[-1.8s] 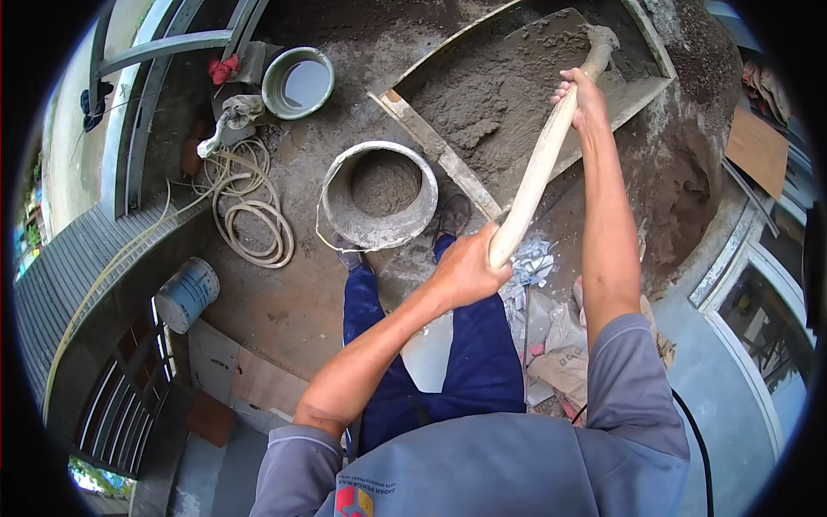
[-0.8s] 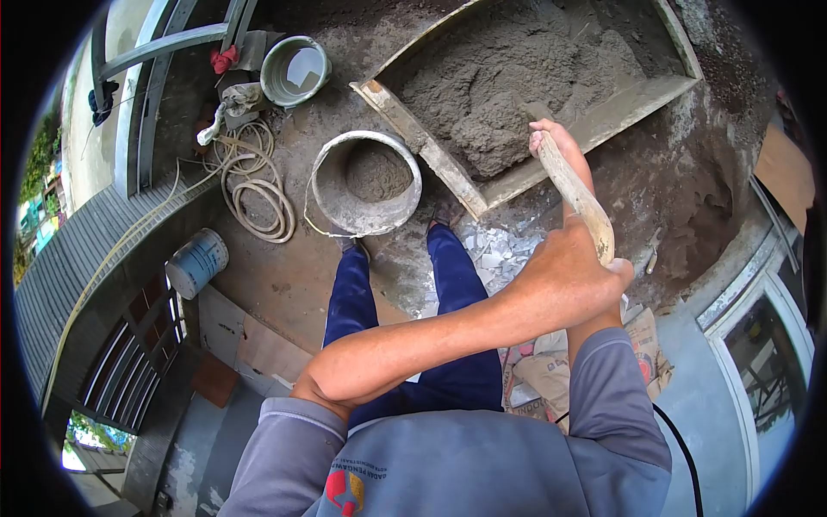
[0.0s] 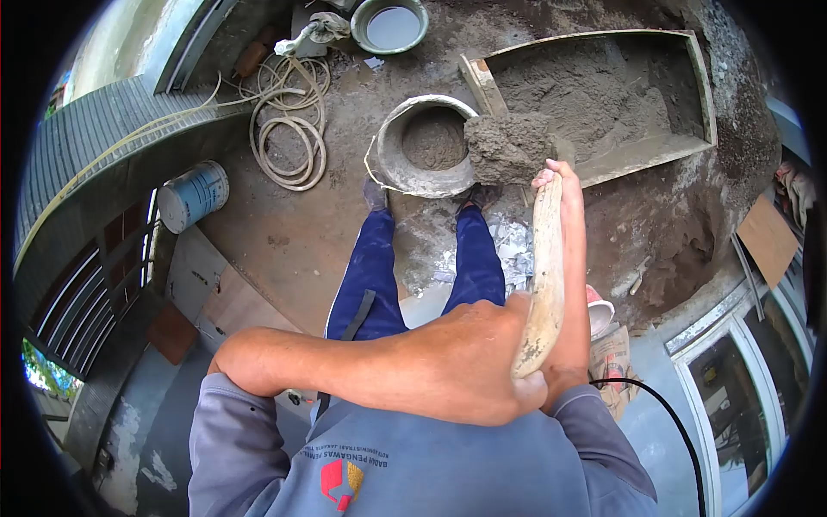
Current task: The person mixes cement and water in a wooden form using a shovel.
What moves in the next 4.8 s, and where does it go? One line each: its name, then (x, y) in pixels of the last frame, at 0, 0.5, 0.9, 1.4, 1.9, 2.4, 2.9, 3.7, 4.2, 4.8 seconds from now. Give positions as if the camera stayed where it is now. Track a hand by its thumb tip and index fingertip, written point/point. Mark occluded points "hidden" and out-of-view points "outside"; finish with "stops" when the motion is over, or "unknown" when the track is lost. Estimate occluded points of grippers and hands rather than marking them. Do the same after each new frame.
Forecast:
wooden-handled shovel (hoe): (548, 200) (387, 188) (376, 197) (527, 195) (596, 109) (591, 145) (640, 176) (434, 197) (378, 201) (588, 195)
left hand: (523, 377)/(503, 330) (288, 257)/(294, 247) (290, 256)/(293, 244) (389, 299)/(383, 287) (555, 171)/(542, 159) (624, 219)/(605, 204) (693, 265)/(664, 246) (303, 314)/(323, 277) (282, 259)/(286, 248) (459, 283)/(459, 266)
right hand: (549, 158)/(555, 170) (400, 165)/(401, 167) (366, 182)/(368, 184) (539, 171)/(536, 174) (594, 87)/(592, 90) (565, 122)/(567, 128) (614, 147)/(619, 156) (468, 165)/(469, 170) (379, 183)/(379, 185) (603, 170)/(599, 174)

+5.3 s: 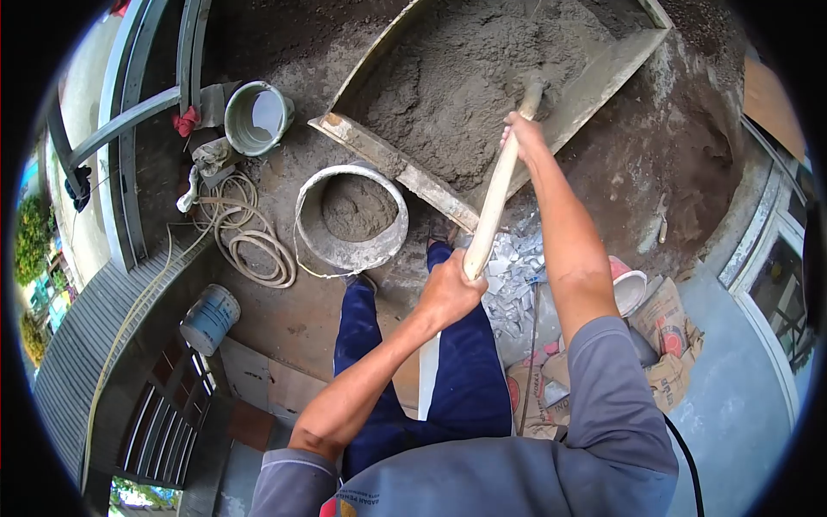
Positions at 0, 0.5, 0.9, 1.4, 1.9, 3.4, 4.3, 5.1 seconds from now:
wooden-handled shovel (hoe): (509, 153) (508, 172) (535, 177) (408, 317) (307, 313) (472, 179) (514, 155) (514, 149)
left hand: (478, 278)/(468, 268) (558, 296)/(525, 280) (606, 387)/(565, 345) outside/(354, 507) (269, 405)/(266, 389) (317, 386)/(309, 384) (341, 440)/(341, 443) (260, 398)/(266, 395)
right hand: (505, 116)/(506, 121) (487, 139)/(495, 143) (512, 129)/(524, 136) (439, 204)/(452, 213) (326, 267)/(331, 267) (436, 176)/(455, 178) (491, 154)/(498, 155) (484, 296)/(505, 272)

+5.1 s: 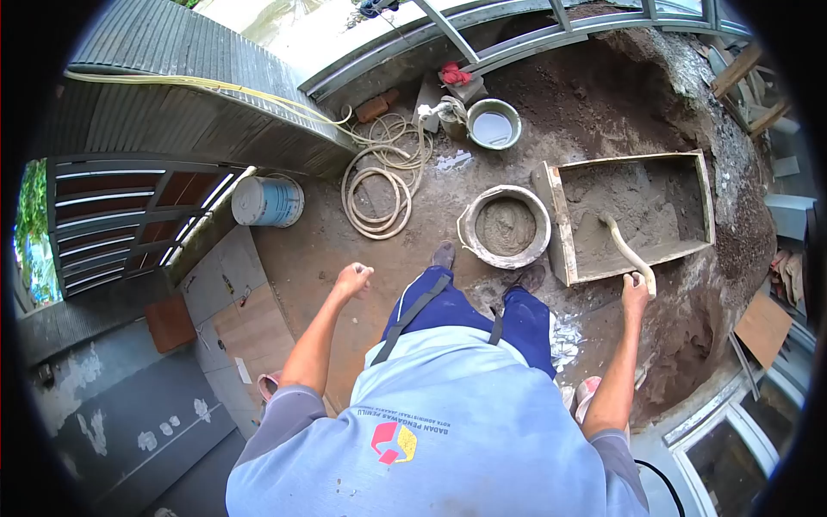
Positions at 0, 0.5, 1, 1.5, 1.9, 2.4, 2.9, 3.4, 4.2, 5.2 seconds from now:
small green water bucket: (494, 125) (494, 125) (494, 125) (494, 125) (494, 125) (494, 125) (494, 125) (494, 125) (494, 125) (464, 153)
left hand: (372, 269)/(369, 273) (344, 238)/(340, 242) (364, 224)/(359, 225) (343, 267)/(339, 262) (318, 247)/(316, 246) (279, 243)/(278, 246) (285, 215)/(287, 218) (349, 180)/(348, 187) (484, 133)/(473, 138) (431, 153)/(438, 149)
right hand: (627, 274)/(633, 273) (507, 367)/(504, 368) (466, 395)/(462, 391) (437, 398)/(434, 395) (448, 387)/(445, 384) (437, 347)/(435, 344) (429, 339)/(429, 337) (438, 285)/(439, 284) (412, 197)/(409, 199) (441, 246)/(440, 243)

